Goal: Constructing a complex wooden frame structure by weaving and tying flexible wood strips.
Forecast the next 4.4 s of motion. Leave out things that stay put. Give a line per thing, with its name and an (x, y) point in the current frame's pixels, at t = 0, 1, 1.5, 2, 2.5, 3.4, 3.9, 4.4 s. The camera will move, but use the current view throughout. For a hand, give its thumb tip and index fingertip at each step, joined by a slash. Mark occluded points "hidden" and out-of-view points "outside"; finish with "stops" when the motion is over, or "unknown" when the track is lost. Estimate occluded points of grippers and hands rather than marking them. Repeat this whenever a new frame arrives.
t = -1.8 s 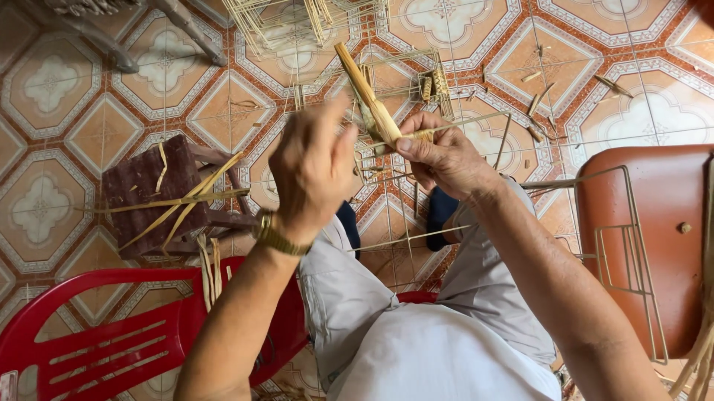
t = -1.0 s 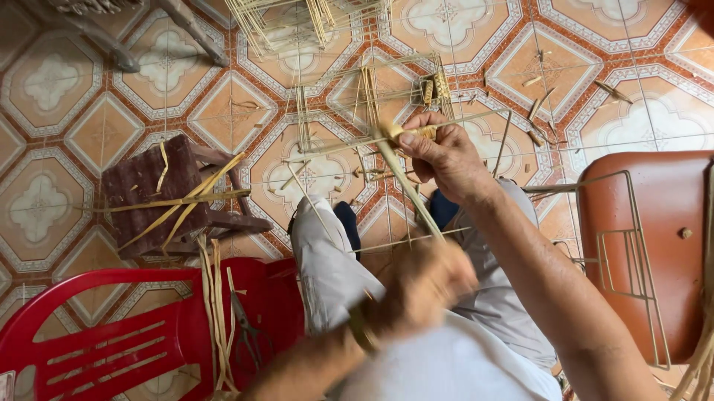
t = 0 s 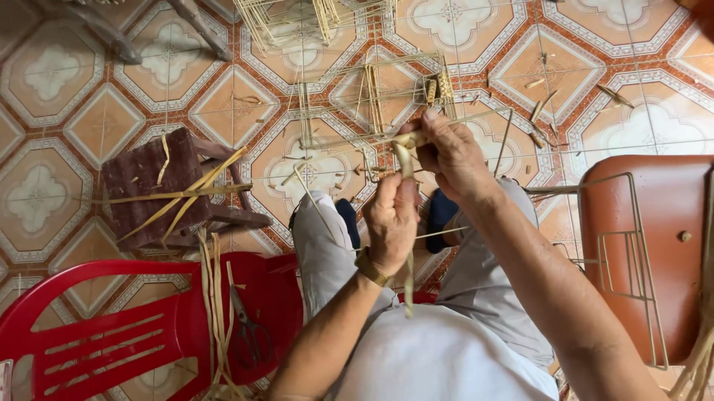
rectangular wire basket frame: (411, 185) (406, 182) (394, 175) (402, 178) stops
flat tan weaving strip: (407, 195) (389, 171) (374, 109) (375, 88) (360, 115) (362, 124) (369, 149) (348, 127)
left hand: (410, 182)/(415, 180) (387, 172)/(397, 163) (374, 91)/(369, 89) (350, 1)/(351, 14) (343, 100)/(344, 100) (357, 161)/(370, 139) (418, 234)/(423, 214) (384, 159)/(343, 71)
right hand: (432, 114)/(407, 131) (392, 146)/(409, 143) (399, 137)/(399, 132) (397, 150)/(402, 124) (391, 149)/(397, 132) (395, 150)/(396, 133) (412, 123)/(398, 131) (412, 121)/(399, 127)

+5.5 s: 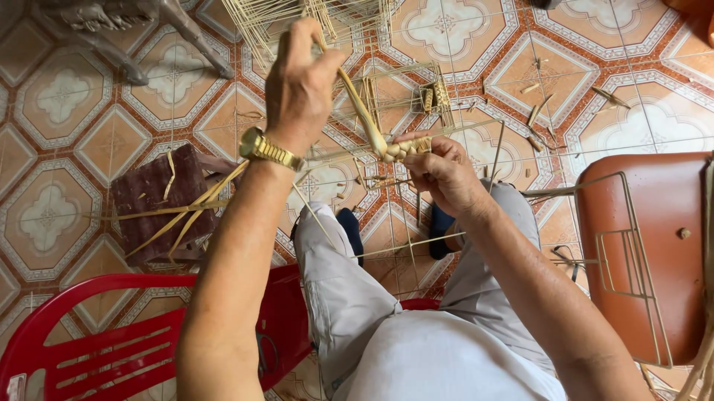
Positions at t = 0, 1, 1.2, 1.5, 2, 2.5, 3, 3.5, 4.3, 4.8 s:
flat tan weaving strip: (361, 111) (373, 135) (374, 146) (378, 156) (392, 194) (383, 188) (385, 181) (385, 189) (379, 184) (359, 118)
left hand: (332, 59)/(341, 60) (361, 139)/(367, 115) (356, 142)/(365, 116) (347, 155)/(337, 122) (419, 240)/(421, 232) (400, 237)/(402, 237) (407, 234)/(411, 229) (404, 247)/(411, 240) (378, 176)/(386, 171) (341, 79)/(349, 65)
right hand: (411, 160)/(397, 143) (411, 170)/(410, 151) (422, 194)/(432, 172) (378, 147)/(381, 137) (378, 159)/(375, 152) (399, 139)/(386, 127) (450, 116)/(454, 91) (378, 177)/(385, 153) (382, 170)/(396, 141) (371, 169)/(399, 144)

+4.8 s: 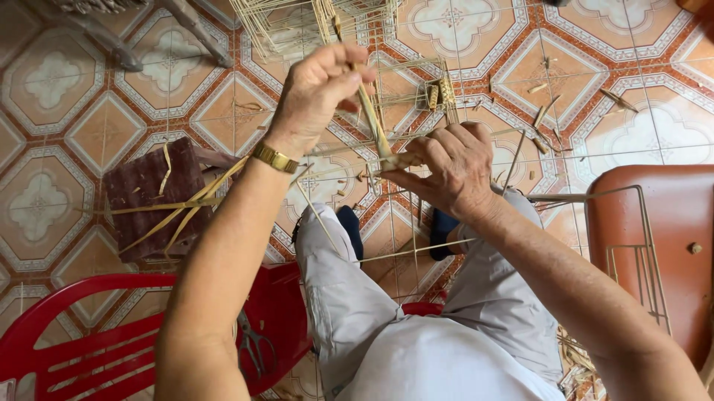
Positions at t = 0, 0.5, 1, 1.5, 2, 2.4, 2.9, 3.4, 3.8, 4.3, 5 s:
flat tan weaving strip: (373, 120) (367, 146) (365, 152) (371, 158) (390, 166) (399, 160) (394, 121) (375, 108) (370, 120) stops
left hand: (354, 78)/(363, 64) (361, 121)/(363, 121) (346, 148)/(353, 141) (353, 154)/(360, 147) (373, 165)/(386, 162) (392, 173)/(394, 173) (384, 141)/(377, 101) (387, 127)/(380, 140) (367, 92)/(349, 56) (351, 87)/(358, 91) (360, 99)/(365, 97)
right hand: (383, 174)/(415, 149) (383, 176)/(415, 151) (384, 174)/(415, 151) (386, 175)/(415, 151) (389, 171)/(416, 153) (394, 177)/(416, 151) (405, 172)/(422, 138) (440, 163)/(466, 126) (427, 165)/(444, 128) (383, 159)/(392, 148) (384, 157)/(391, 147)

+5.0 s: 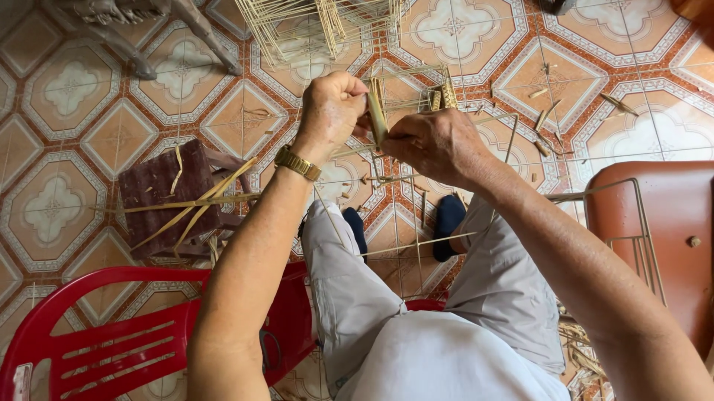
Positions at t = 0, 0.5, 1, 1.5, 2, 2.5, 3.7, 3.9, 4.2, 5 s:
flat tan weaving strip: (377, 118) (384, 142) (393, 186) (388, 186) (390, 183) (389, 184) (373, 144) (376, 164) (384, 166) (393, 158)
left hand: (364, 96)/(369, 94) (360, 158)/(366, 135) (417, 231)/(414, 228) (397, 228)/(404, 222) (320, 143)/(316, 129) (386, 174)/(394, 167) (363, 124)/(364, 115) (370, 151)/(371, 145) (375, 156)/(379, 151) (384, 162)/(387, 162)
right hand: (387, 149)/(394, 140) (387, 146)/(383, 122) (387, 155)/(385, 145) (388, 181)/(397, 159) (387, 162)/(405, 156) (386, 173)/(394, 151) (389, 164)/(394, 153) (392, 163)/(393, 149) (392, 164)/(393, 147) (396, 166)/(400, 143)

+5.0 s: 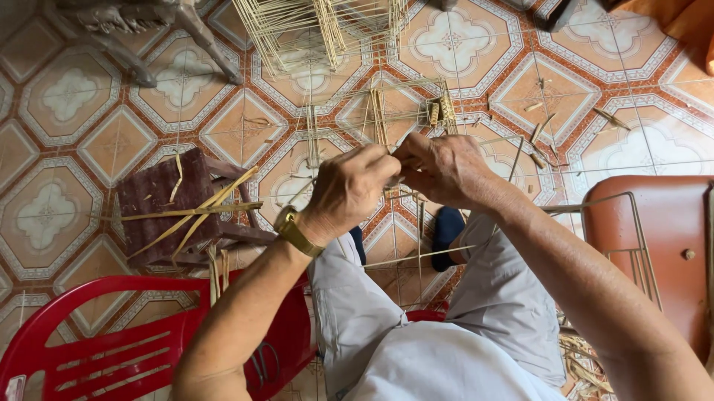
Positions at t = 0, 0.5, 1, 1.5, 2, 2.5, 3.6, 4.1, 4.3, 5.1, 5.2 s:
rectangular wire basket frame: (419, 209) (421, 202) (417, 207) (418, 206) (420, 206) (424, 205) (417, 211) (415, 205) (407, 202) stops
flat tan weaving strip: (397, 169) (386, 126) (388, 132) (379, 143) (385, 145) (390, 155) (387, 191) (386, 184) (382, 184) (379, 174) (378, 176)
left hand: (389, 173)/(392, 173) (371, 93)/(368, 77) (385, 135)/(401, 126) (368, 136)/(369, 134) (380, 138)/(385, 145) (382, 155)/(387, 149) (391, 231)/(398, 228) (388, 218)/(377, 215) (377, 174)/(361, 148) (376, 170)/(370, 145) (378, 173)/(369, 147)
right hand: (400, 177)/(405, 155) (388, 182)/(400, 162) (387, 175)/(395, 166) (392, 173)/(396, 163) (392, 173)/(398, 159) (391, 176)/(394, 139) (387, 171)/(386, 168) (411, 179)/(398, 144) (460, 160)/(456, 114) (433, 178)/(433, 169) (406, 196)/(403, 178)

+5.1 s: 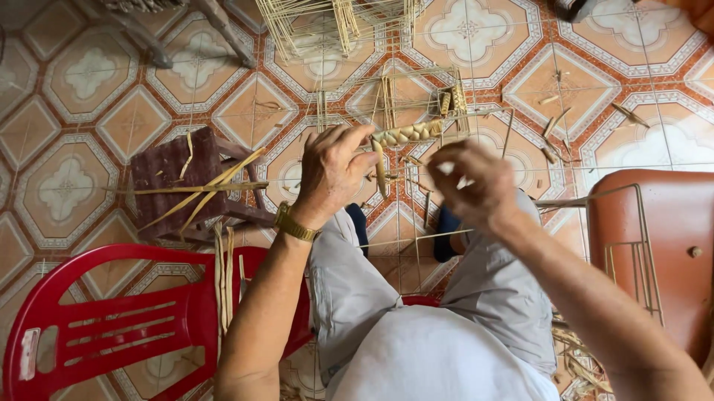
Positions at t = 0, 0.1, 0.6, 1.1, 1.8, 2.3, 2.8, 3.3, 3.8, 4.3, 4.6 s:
rectangular wire basket frame: (411, 183) (409, 184) (413, 185) (419, 187) (417, 185) (416, 184) (416, 184) (416, 181) (417, 179) (422, 179) (426, 179)
flat tan weaving strip: (380, 158) (379, 161) (382, 151) (392, 144) (376, 123) (380, 129) (385, 140) (391, 144) stops
left hand: (377, 155)/(372, 129) (379, 157)/(371, 131) (383, 161)/(375, 134) (371, 149)/(373, 129) (375, 124)/(363, 95) (372, 123)/(376, 116) (377, 137)/(382, 131) (388, 146)/(388, 146) (386, 143)/(393, 134) (385, 126)/(385, 118) (385, 150)/(388, 137)
right hand: (434, 164)/(434, 155) (406, 182)/(404, 163) (386, 173)/(386, 158) (388, 155)/(390, 157) (403, 163)/(404, 144) (384, 157)/(384, 138) (398, 152)/(399, 141) (398, 151)/(403, 138) (400, 149)/(399, 137) stops

